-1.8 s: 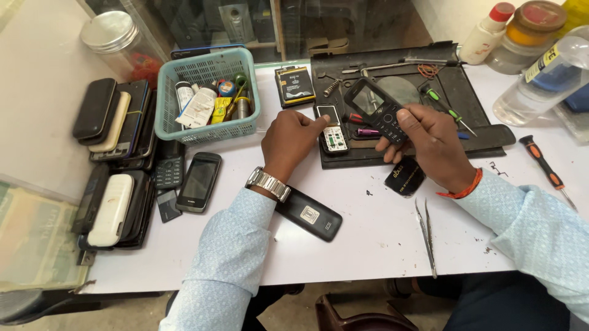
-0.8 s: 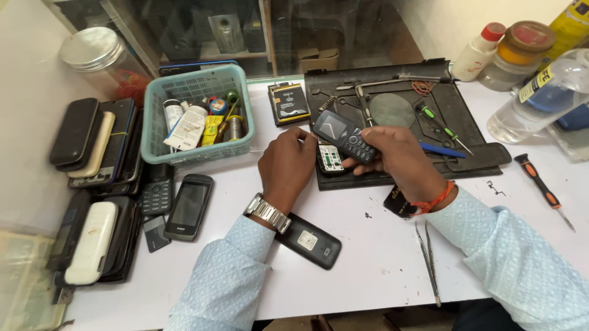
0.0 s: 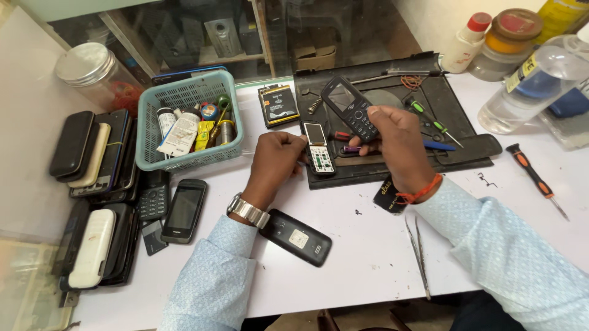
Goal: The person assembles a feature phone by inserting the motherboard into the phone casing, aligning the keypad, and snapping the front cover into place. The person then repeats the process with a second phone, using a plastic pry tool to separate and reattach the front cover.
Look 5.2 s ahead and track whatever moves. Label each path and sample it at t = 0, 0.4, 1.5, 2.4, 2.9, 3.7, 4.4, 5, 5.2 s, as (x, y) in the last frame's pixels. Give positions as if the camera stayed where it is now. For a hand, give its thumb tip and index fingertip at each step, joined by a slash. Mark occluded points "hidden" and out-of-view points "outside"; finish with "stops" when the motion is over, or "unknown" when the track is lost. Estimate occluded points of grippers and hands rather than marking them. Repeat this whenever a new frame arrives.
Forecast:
black phone front cover with keypad: (351, 109) (360, 108) (335, 153) (335, 162) (334, 163) (338, 158) (343, 128) (343, 132) (347, 130)
phone body with motherboard and screen: (318, 148) (332, 166) (334, 177) (328, 176) (328, 175) (329, 168) (334, 134) (337, 136) (339, 137)
left hand: (305, 138)/(307, 152) (315, 156)/(312, 170) (313, 136)/(309, 149) (313, 139)/(309, 151) (313, 140)/(309, 155) (312, 137)/(307, 152) (329, 138)/(316, 92) (335, 148)/(324, 102) (337, 150)/(323, 105)
right hand: (370, 105)/(355, 117) (375, 100)/(358, 116) (348, 144)/(339, 141) (346, 154)/(349, 149) (338, 160)/(353, 149) (339, 178)/(349, 144) (348, 154)/(360, 112) (349, 157)/(357, 116) (357, 150)/(366, 109)

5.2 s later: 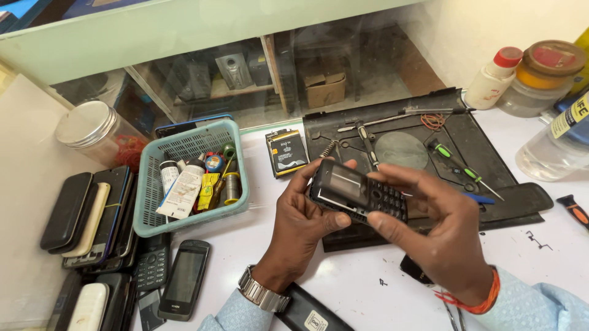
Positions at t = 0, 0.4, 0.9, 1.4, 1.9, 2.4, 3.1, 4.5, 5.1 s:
black phone front cover with keypad: (361, 193) (379, 153) (379, 156) (377, 158) (380, 158) (384, 155) (397, 167) (404, 181) (400, 181)
phone body with motherboard and screen: (352, 209) (356, 199) (353, 197) (352, 197) (343, 192) (348, 192) (356, 201) (351, 197) (349, 194)
left hand: (350, 218)/(332, 160) (347, 218)/(332, 159) (344, 213)/(328, 158) (343, 212)/(327, 157) (335, 208)/(317, 153) (337, 209)/(323, 151) (348, 214)/(335, 155) (345, 213)/(333, 149) (349, 204)/(325, 149)
right hand: (374, 218)/(382, 168) (404, 183)/(404, 150) (412, 162)/(373, 159) (413, 161)/(381, 168) (416, 155)/(375, 160) (400, 165)/(376, 156) (410, 178)/(379, 164) (387, 217)/(382, 188) (380, 212)/(379, 187)

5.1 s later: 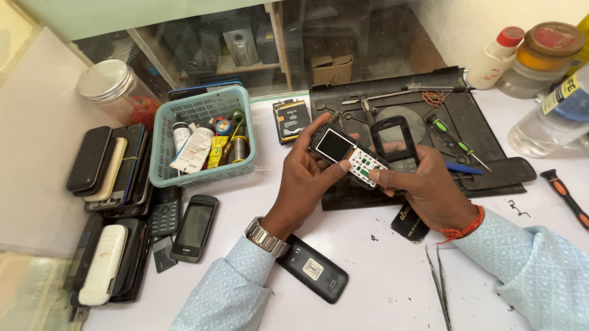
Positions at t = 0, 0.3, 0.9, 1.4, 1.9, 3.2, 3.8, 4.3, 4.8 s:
black phone front cover with keypad: (396, 147) (395, 147) (391, 151) (397, 145) (406, 130) (361, 139) (361, 140) (373, 141) (362, 145)
phone body with motherboard and screen: (348, 157) (349, 156) (346, 159) (354, 154) (360, 146) (354, 141) (360, 142) (366, 145) (361, 145)
left hand: (347, 164)/(329, 114) (346, 162)/(329, 116) (342, 159)/(331, 122) (329, 148)/(336, 118) (343, 154)/(340, 122) (361, 154)/(352, 122) (363, 152)/(357, 127) stops
right hand: (375, 174)/(376, 154) (374, 175)/(375, 155) (369, 180)/(371, 159) (384, 165)/(378, 154) (420, 118)/(394, 113) (360, 160)/(355, 130) (368, 143)/(360, 126) (380, 137)/(368, 128) (368, 150)/(361, 131)

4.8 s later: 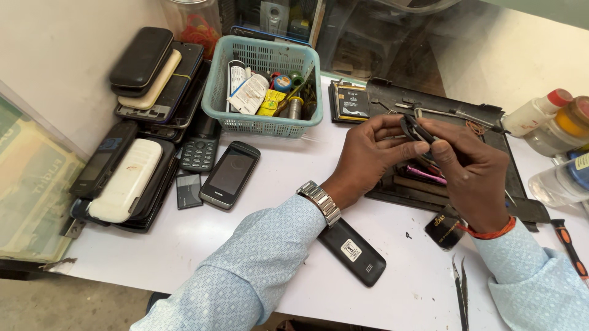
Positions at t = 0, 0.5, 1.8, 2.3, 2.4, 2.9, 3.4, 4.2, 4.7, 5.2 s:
black phone front cover with keypad: (424, 136) (419, 137) (426, 150) (429, 150) (428, 151) (430, 152) (426, 147) stops
phone body with motherboard and screen: (414, 138) (409, 137) (426, 155) (427, 156) (427, 156) (429, 157) (425, 152) stops
left hand: (422, 146)/(413, 121) (417, 151)/(412, 125) (422, 164)/(425, 119) (425, 163)/(421, 142) (424, 163)/(421, 144) (426, 164)/(425, 145) (421, 157)/(422, 138) (416, 160)/(423, 143) (409, 157)/(416, 142) (414, 157)/(417, 140)
right hand: (432, 141)/(426, 122) (425, 151)/(422, 131) (434, 159)/(431, 136) (436, 158)/(434, 144) (436, 157)/(432, 144) (437, 160)/(429, 147) (430, 156)/(432, 140) (423, 165)/(439, 145) (417, 165)/(423, 147) (421, 162)/(427, 144)

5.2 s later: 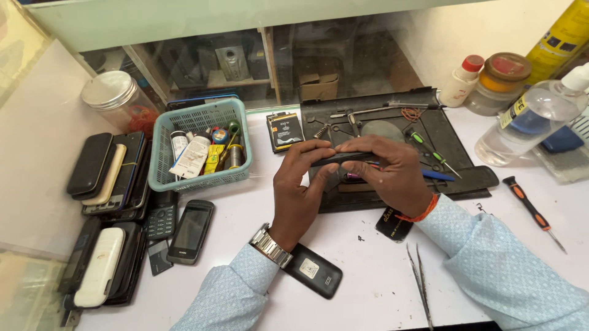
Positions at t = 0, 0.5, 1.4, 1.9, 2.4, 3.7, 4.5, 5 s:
black phone front cover with keypad: (342, 157) (342, 158) (340, 157) (333, 165) (334, 158) (336, 166) (336, 164) (340, 173)
phone body with motherboard and screen: (342, 161) (341, 163) (340, 162) (335, 168) (333, 163) (335, 169) (334, 169) (337, 176)
left hand: (334, 167)/(332, 152) (333, 167)/(331, 153) (334, 165)/(331, 152) (334, 168)/(331, 158) (331, 165)/(328, 153) (329, 169)/(327, 165) (329, 169)/(331, 154) (330, 170)/(333, 162)
right hand: (345, 168)/(346, 150) (346, 165)/(341, 152) (341, 169)/(342, 148) (342, 168)/(337, 155) (338, 166)/(336, 148) (336, 171)/(336, 162) (335, 174)/(335, 158) (335, 177)/(333, 164)

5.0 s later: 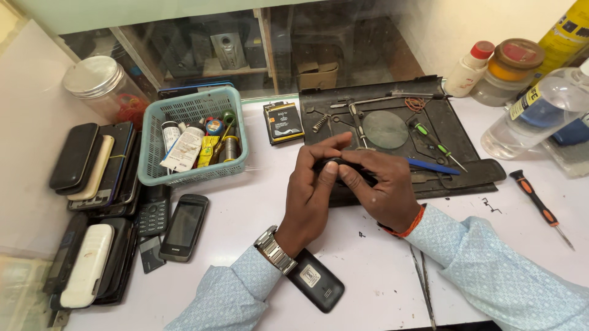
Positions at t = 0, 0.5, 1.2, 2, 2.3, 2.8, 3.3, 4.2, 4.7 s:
black phone front cover with keypad: (345, 165) (335, 160) (336, 161) (330, 152) (333, 151) (333, 155) (333, 149) (335, 144) (343, 140)
phone body with motherboard and screen: (342, 169) (331, 166) (335, 166) (331, 160) (335, 157) (334, 160) (335, 155) (336, 150) (343, 154)
left hand: (335, 163)/(338, 155) (317, 156)/(321, 147) (328, 159)/(330, 152) (326, 154)/(317, 145) (333, 157)/(326, 146) (330, 159)/(323, 150) (333, 160)/(325, 143) (316, 154)/(320, 141) (315, 150)/(325, 132)
right hand: (339, 170)/(338, 156) (331, 171)/(327, 149) (338, 165)/(332, 151) (342, 159)/(338, 142) (341, 159)/(339, 145) (337, 160)/(337, 148) (345, 156)/(339, 140) (360, 138)/(345, 134) (369, 124)/(353, 128)

